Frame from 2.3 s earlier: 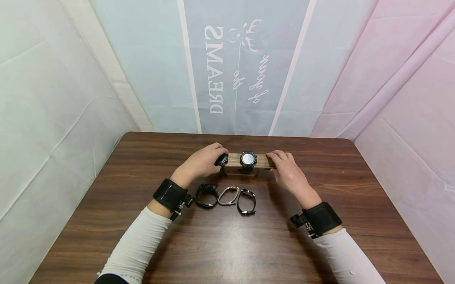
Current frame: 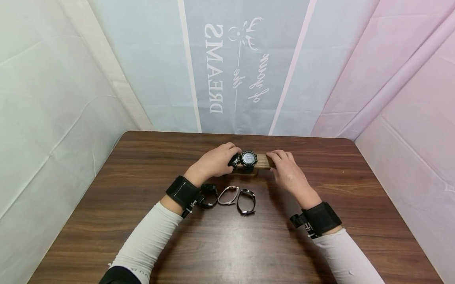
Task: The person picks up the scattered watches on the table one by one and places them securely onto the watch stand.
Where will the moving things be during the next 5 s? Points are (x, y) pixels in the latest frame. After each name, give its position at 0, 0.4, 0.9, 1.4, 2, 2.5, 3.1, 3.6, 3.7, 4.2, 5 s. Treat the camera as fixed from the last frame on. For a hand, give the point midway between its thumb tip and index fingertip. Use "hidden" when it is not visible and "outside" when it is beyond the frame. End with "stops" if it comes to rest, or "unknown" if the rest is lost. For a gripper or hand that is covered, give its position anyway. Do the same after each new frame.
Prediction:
left hand: (240, 161) (240, 161) (238, 160) (233, 161) (225, 166) (219, 175) (211, 185) stops

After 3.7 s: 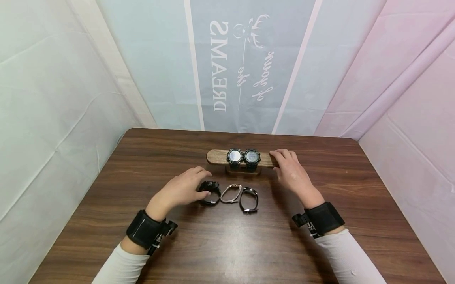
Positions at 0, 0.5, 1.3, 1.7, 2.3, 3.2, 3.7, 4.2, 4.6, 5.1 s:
chunky black sports watch with dark face: (210, 192) (210, 192) (209, 191) (209, 191) (209, 190) (213, 187) (216, 186) (219, 185) (223, 185) (225, 181)
left hand: (213, 186) (213, 185) (215, 185) (216, 186) (216, 186) (220, 187) (224, 187) (226, 186) (229, 185) (232, 181)

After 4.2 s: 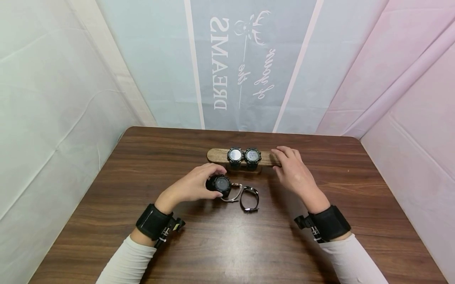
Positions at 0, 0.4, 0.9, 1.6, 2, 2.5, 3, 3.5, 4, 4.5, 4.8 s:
chunky black sports watch with dark face: (220, 185) (223, 184) (226, 180) (230, 178) (232, 181) (233, 182) (238, 176) (248, 169) (255, 164) (265, 159) (269, 157)
left hand: (227, 186) (229, 184) (232, 181) (237, 180) (238, 182) (239, 184) (240, 179) (229, 165) (224, 157) stops
right hand: (277, 159) (267, 166) (251, 178) (242, 186) (244, 189) (245, 190) (250, 188) (260, 181) (268, 177) (277, 172) (280, 171)

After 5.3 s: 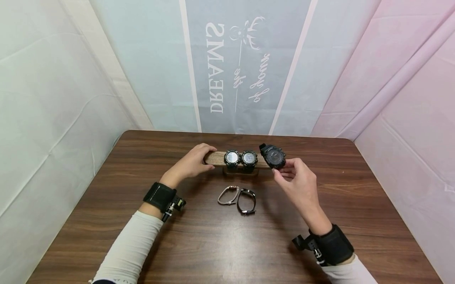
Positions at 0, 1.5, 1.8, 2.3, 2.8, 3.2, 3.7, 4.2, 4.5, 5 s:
chunky black sports watch with dark face: (273, 156) (290, 156) (288, 158) (283, 160) (279, 160) (274, 160) (271, 160) (267, 160) stops
right hand: (283, 169) (299, 169) (296, 170) (290, 171) (284, 172) (280, 174) (277, 173) (272, 171) stops

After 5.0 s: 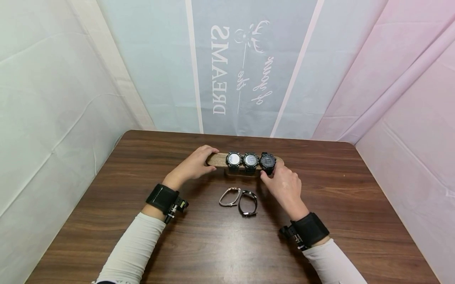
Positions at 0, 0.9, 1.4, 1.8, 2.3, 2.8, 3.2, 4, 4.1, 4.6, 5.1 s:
slim black analog watch: (248, 203) (248, 203) (248, 203) (248, 203) (248, 203) (248, 203) (248, 202) (247, 202) (247, 202) (248, 195) (247, 189)
right hand: (273, 172) (273, 174) (273, 177) (268, 182) (262, 191) (259, 197) (259, 199) (261, 198) (261, 197) (261, 189) (258, 183)

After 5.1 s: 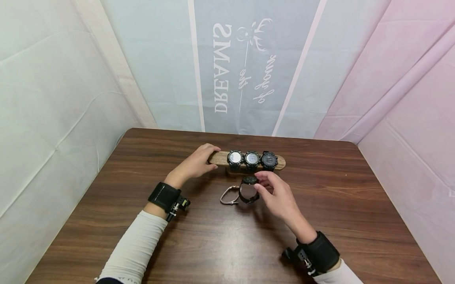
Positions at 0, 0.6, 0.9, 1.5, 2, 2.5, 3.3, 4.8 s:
slim black analog watch: (248, 188) (245, 184) (243, 181) (240, 178) (237, 179) (235, 180) (220, 172) (196, 153)
left hand: (222, 158) (223, 158) (226, 158) (239, 169) (242, 178) (241, 181) (228, 173) (201, 151)
right hand: (259, 182) (256, 181) (254, 179) (251, 176) (248, 178) (246, 179) (268, 168) (281, 163)

